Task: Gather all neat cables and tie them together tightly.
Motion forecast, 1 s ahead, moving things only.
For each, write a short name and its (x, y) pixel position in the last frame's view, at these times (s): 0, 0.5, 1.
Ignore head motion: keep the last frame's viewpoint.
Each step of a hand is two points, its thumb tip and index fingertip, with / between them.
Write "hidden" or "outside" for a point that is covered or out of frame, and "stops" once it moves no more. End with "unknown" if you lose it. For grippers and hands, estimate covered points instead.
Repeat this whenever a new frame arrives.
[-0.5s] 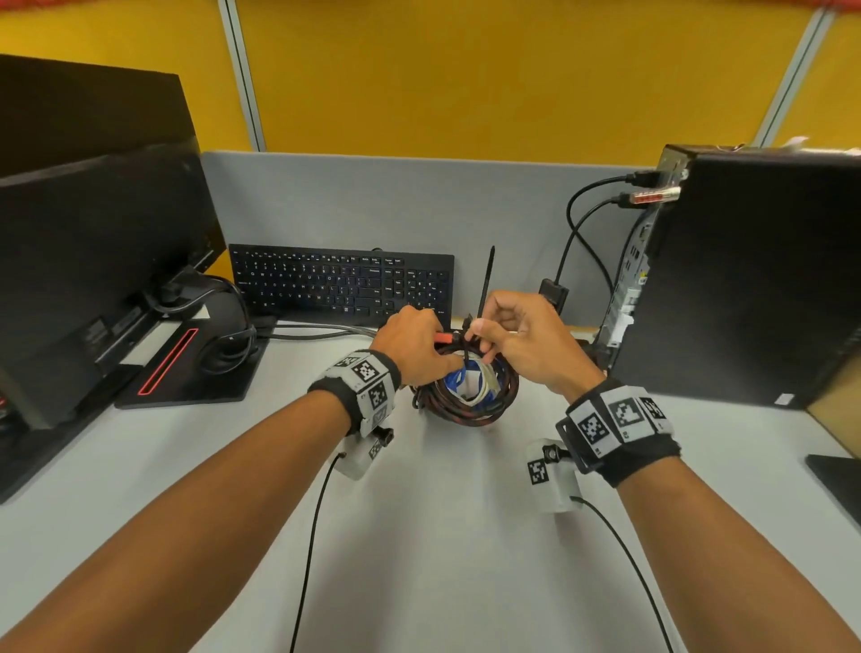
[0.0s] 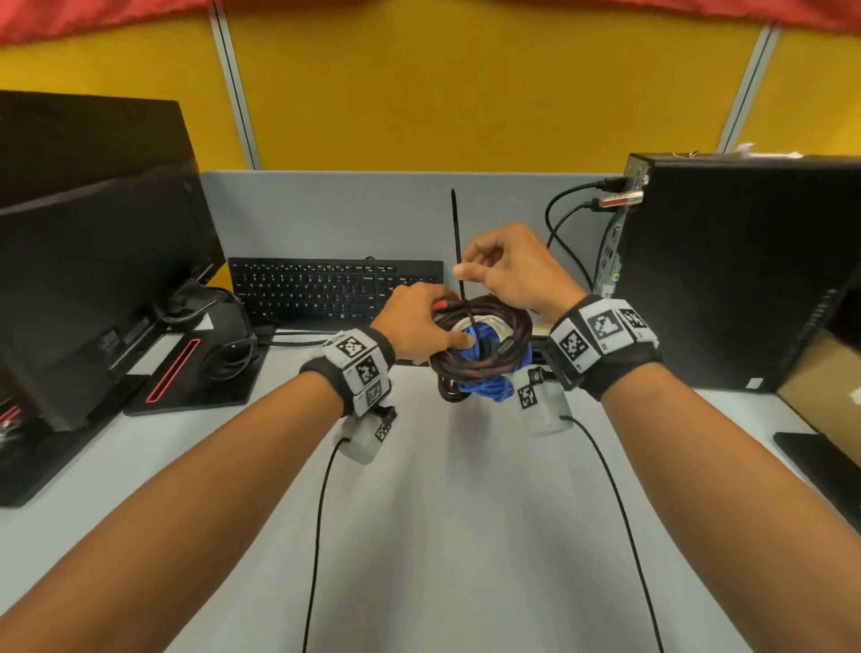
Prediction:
bundle of coiled cables: (482, 347) (488, 337) (486, 404)
left hand: (471, 337)/(459, 311) (452, 342)/(458, 344) (440, 402)/(444, 424)
right hand: (454, 268)/(464, 275) (503, 271)/(505, 280) (502, 391)/(510, 390)

